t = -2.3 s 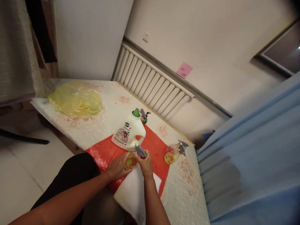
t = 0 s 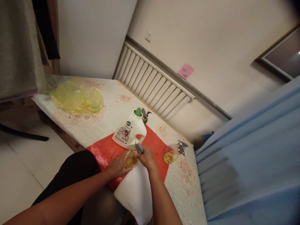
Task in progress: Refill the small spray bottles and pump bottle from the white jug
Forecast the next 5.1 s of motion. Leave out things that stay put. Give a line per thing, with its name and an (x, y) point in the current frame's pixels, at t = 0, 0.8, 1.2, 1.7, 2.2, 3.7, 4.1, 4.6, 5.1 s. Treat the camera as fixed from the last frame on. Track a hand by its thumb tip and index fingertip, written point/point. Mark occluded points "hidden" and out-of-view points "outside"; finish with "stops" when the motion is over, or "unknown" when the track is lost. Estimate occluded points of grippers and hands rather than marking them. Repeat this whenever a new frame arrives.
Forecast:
left hand: (130, 167)/(132, 152) (136, 158)/(138, 150) (135, 155)/(139, 152) stops
right hand: (138, 154)/(138, 155) (138, 154)/(137, 153) (137, 154)/(137, 152) (143, 159)/(144, 143) (142, 151)/(139, 149) (140, 146)/(141, 149) (147, 152)/(139, 146) (144, 152)/(139, 148) (141, 152)/(141, 153)

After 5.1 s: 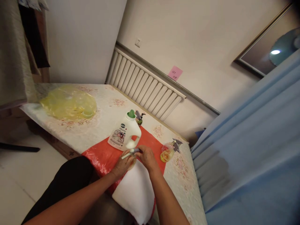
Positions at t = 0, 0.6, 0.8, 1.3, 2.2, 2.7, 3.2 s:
right hand: (137, 152)/(136, 153) (134, 151)/(136, 152) (134, 151)/(136, 152) (134, 157)/(133, 154) (131, 157)/(133, 154) (134, 156)/(134, 155) (139, 162)/(142, 155)

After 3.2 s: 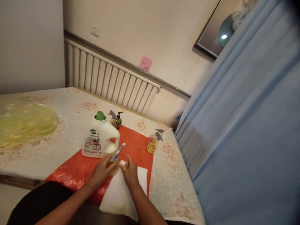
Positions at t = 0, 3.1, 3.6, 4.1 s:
yellow spray bottle with grey trigger head: (114, 164) (141, 133) stops
orange-yellow spray bottle with grey trigger head: (112, 121) (112, 121) (109, 119) (120, 125)
right hand: (122, 165)/(125, 156) (133, 142)/(132, 142) (110, 122)/(111, 121) (128, 125)/(130, 125)

